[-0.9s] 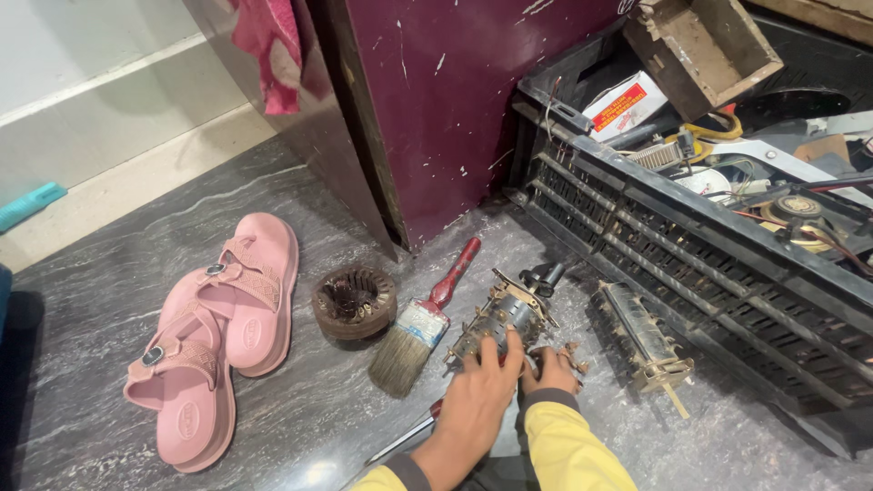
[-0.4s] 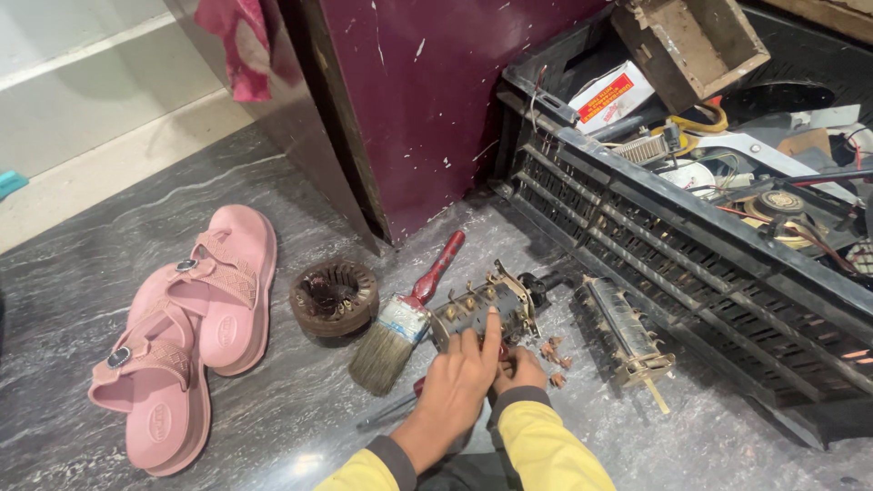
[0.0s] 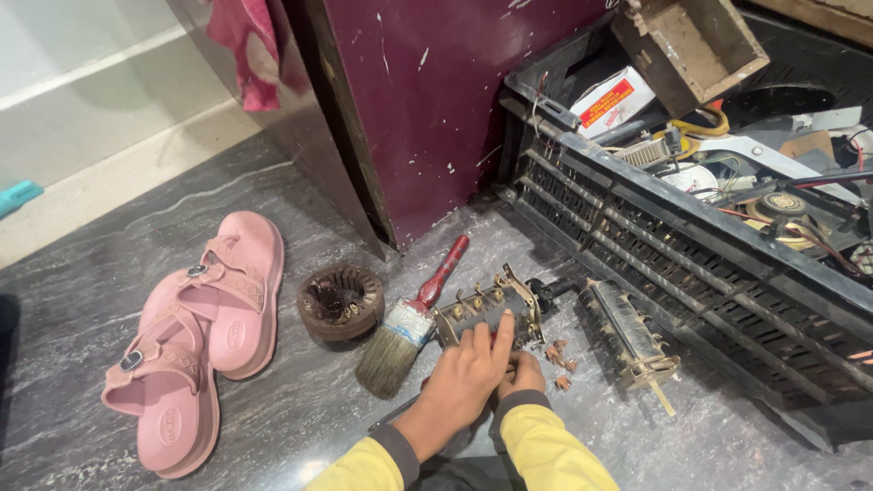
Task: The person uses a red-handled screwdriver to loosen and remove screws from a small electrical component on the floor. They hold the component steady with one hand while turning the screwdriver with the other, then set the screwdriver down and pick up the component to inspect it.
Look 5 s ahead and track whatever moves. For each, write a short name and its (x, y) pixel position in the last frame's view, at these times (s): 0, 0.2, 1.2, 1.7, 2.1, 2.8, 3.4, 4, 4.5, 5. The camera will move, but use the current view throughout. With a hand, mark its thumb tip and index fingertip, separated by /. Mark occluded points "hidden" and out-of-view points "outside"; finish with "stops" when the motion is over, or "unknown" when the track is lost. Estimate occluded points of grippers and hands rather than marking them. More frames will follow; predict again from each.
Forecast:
red-handled screwdriver: hidden hidden (421, 362) (414, 361) (419, 367) (421, 373) (359, 356) (389, 372) (367, 367) (370, 381)
left hand: (486, 365)/(503, 311) (480, 360)/(497, 307) (447, 300)/(420, 278) (443, 293)/(415, 274) (443, 293)/(417, 280) (437, 299)/(419, 289) (390, 346)/(366, 319) (354, 412)/(349, 389) (346, 418)/(323, 388) (345, 434)/(329, 405)
right hand: (499, 361)/(506, 348) (492, 353)/(501, 334) (497, 339)/(502, 319) (474, 352)/(496, 334) (468, 350)/(482, 332) (489, 348)/(501, 348) (458, 352)/(466, 313) (458, 319)/(461, 308) stops

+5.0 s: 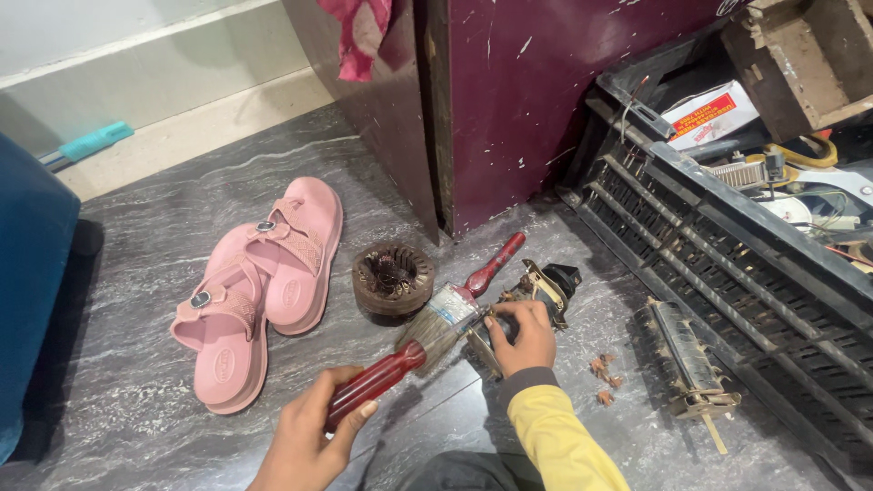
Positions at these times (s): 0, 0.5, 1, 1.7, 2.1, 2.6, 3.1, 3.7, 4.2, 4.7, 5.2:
red-handled screwdriver: (402, 360) (421, 347) (418, 331) (412, 282) (417, 278) stops
left hand: (372, 406)/(360, 375) (389, 390)/(376, 363) (379, 375)/(373, 343) (365, 257)/(353, 262) (372, 246)/(356, 253) (369, 248)/(350, 254) (374, 245)/(349, 246) (369, 245)/(346, 247) (371, 251)/(354, 235) (383, 257)/(346, 223) (379, 266)/(358, 226)
right hand: (488, 321)/(498, 307) (488, 322)/(504, 288) (491, 310)/(508, 286) (495, 307)/(505, 291) (504, 297)/(515, 294) (502, 296)/(514, 294) (504, 298)/(514, 291) (500, 303)/(508, 283) (500, 306)/(517, 292) (505, 301)/(515, 297) (505, 301)/(517, 297)

